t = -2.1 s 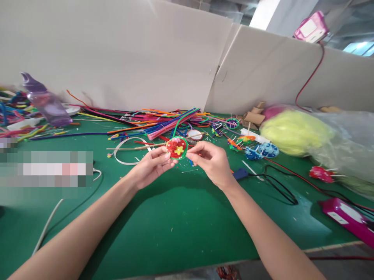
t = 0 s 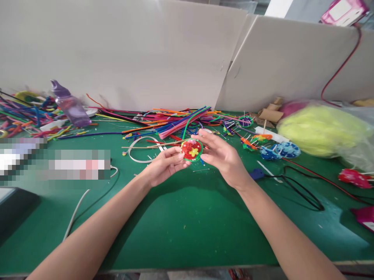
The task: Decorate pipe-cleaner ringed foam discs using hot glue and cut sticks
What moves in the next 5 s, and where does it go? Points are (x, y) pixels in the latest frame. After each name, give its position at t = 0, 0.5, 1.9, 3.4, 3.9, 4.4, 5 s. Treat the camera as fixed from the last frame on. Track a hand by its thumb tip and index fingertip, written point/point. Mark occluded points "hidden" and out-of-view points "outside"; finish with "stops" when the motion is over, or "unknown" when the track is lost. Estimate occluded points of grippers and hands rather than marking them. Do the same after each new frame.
red foam disc with green pipe-cleaner rim: (192, 150) (191, 148) (190, 148) (197, 160) (197, 161) (198, 160) (200, 159)
left hand: (185, 157)/(186, 149) (183, 156)/(181, 151) (186, 154)/(182, 152) (194, 163)/(191, 162) (195, 163)/(192, 162) (190, 157)/(192, 156) (193, 159)/(189, 165)
right hand: (201, 155)/(199, 131) (240, 131)/(244, 121) (215, 138)/(218, 141) (208, 150)/(204, 154) (207, 153)/(203, 158) (202, 150)/(204, 158) (203, 148)/(208, 158)

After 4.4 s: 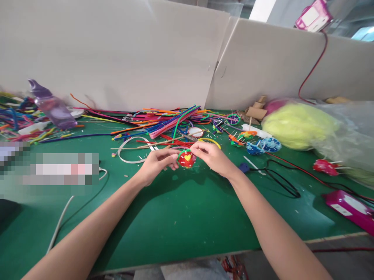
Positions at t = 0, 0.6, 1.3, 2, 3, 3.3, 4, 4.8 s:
red foam disc with green pipe-cleaner rim: (187, 159) (188, 157) (185, 157) (179, 153) (178, 157) (182, 156) (179, 166) (178, 167)
left hand: (179, 156)/(182, 155) (181, 158)/(179, 163) (178, 155)/(175, 161) (171, 145)/(173, 149) (174, 155)/(168, 162) (167, 144)/(166, 155) (161, 157)/(164, 159) (156, 146)/(160, 147)
right hand: (190, 149)/(192, 157) (191, 147)/(196, 156) (192, 143)/(191, 151) (189, 154)/(185, 158) (185, 155)/(183, 161) (188, 154)/(186, 159) (197, 159)/(184, 156) (268, 166)/(256, 167)

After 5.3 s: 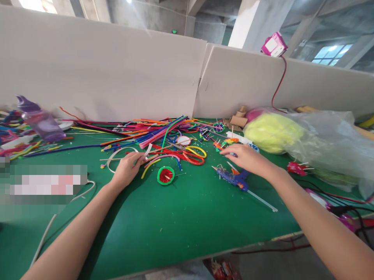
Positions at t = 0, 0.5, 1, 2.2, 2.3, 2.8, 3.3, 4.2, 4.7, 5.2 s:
scissors with red and yellow handles: (186, 150) (183, 150) (193, 79) (166, 141) (166, 142) (167, 142) (170, 143) (176, 140) (176, 140) (170, 142)
short yellow pipe cleaner: (149, 165) (149, 165) (149, 165) (161, 155) (158, 154) (155, 158) (152, 164) (154, 161) (159, 154) (163, 156)
left hand: (144, 157)/(148, 157) (144, 157)/(148, 159) (139, 156)/(141, 149) (154, 158)/(156, 155) (155, 158)/(156, 154) (162, 164)/(163, 166) (144, 155)/(156, 157) (152, 165)/(151, 167) (157, 158)/(156, 160) (163, 163)/(160, 165)
right hand: (227, 155)/(219, 155) (193, 156)/(194, 156) (202, 95)/(205, 84) (169, 154)/(176, 149) (169, 154)/(176, 150) (170, 155)/(179, 151) (171, 154)/(179, 150) (177, 151)/(183, 148) (176, 151)/(182, 148) (170, 155)/(177, 151)

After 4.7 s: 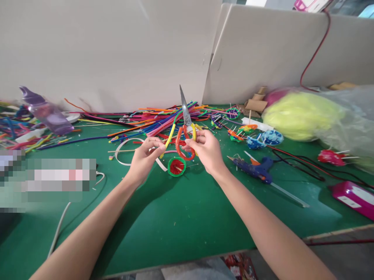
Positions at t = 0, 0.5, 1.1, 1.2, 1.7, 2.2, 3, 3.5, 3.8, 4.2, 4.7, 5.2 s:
short yellow pipe cleaner: (168, 142) (172, 145) (173, 146) (171, 146) (167, 147) (172, 145) (171, 144) (172, 144) (171, 143) (155, 144) (166, 168) (166, 168)
left hand: (166, 146)/(165, 149) (172, 152)/(169, 154) (172, 151)/(171, 153) (172, 150)/(170, 154) (170, 151)/(169, 152) (175, 152)/(171, 154) (173, 150)/(171, 153) (173, 150)/(173, 152) (173, 150)/(173, 151) (159, 144)/(162, 140) (172, 152)/(174, 150) (169, 156)/(172, 158)

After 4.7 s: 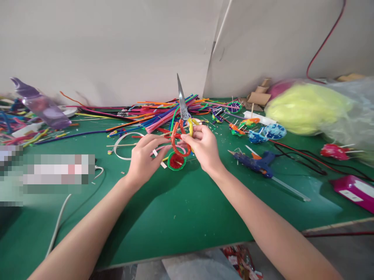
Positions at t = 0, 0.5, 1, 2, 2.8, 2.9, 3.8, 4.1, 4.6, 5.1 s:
scissors with red and yellow handles: (185, 117) (182, 118) (184, 118) (183, 118) (185, 123) (186, 124) (186, 125) (188, 124) stops
left hand: (170, 146)/(173, 144) (168, 150)/(171, 152) (160, 142)/(167, 142) (170, 150)/(173, 148) (181, 159)/(178, 160) (179, 158)/(180, 161) (173, 156)/(177, 160) (178, 157)/(180, 157) (172, 154)/(180, 155) (175, 156)/(181, 156)
right hand: (182, 134)/(190, 130) (181, 136)/(189, 132) (181, 135)/(190, 132) (180, 136)/(188, 133) (181, 135)/(185, 137) (181, 135)/(185, 138) (178, 136)/(185, 139) stops

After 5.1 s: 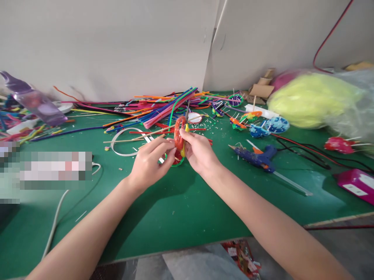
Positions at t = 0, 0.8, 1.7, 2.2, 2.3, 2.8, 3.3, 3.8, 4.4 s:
scissors with red and yellow handles: (186, 121) (186, 113) (176, 111) (173, 113) (172, 113) (182, 109) (177, 110) (173, 113) (184, 108)
left hand: (172, 151)/(178, 151) (162, 137)/(162, 147) (159, 140)/(160, 150) (164, 139)/(165, 143) (164, 139)/(162, 149) (156, 135)/(156, 152) (163, 141)/(165, 149) (146, 131)/(149, 147) (173, 148)/(173, 147)
right hand: (177, 127)/(183, 135) (178, 128)/(188, 126) (175, 133)/(185, 126) (172, 135)/(183, 128) (171, 135)/(181, 128) (176, 129)/(186, 124) (174, 131)/(185, 126) (172, 135)/(181, 128) (178, 128)/(188, 125)

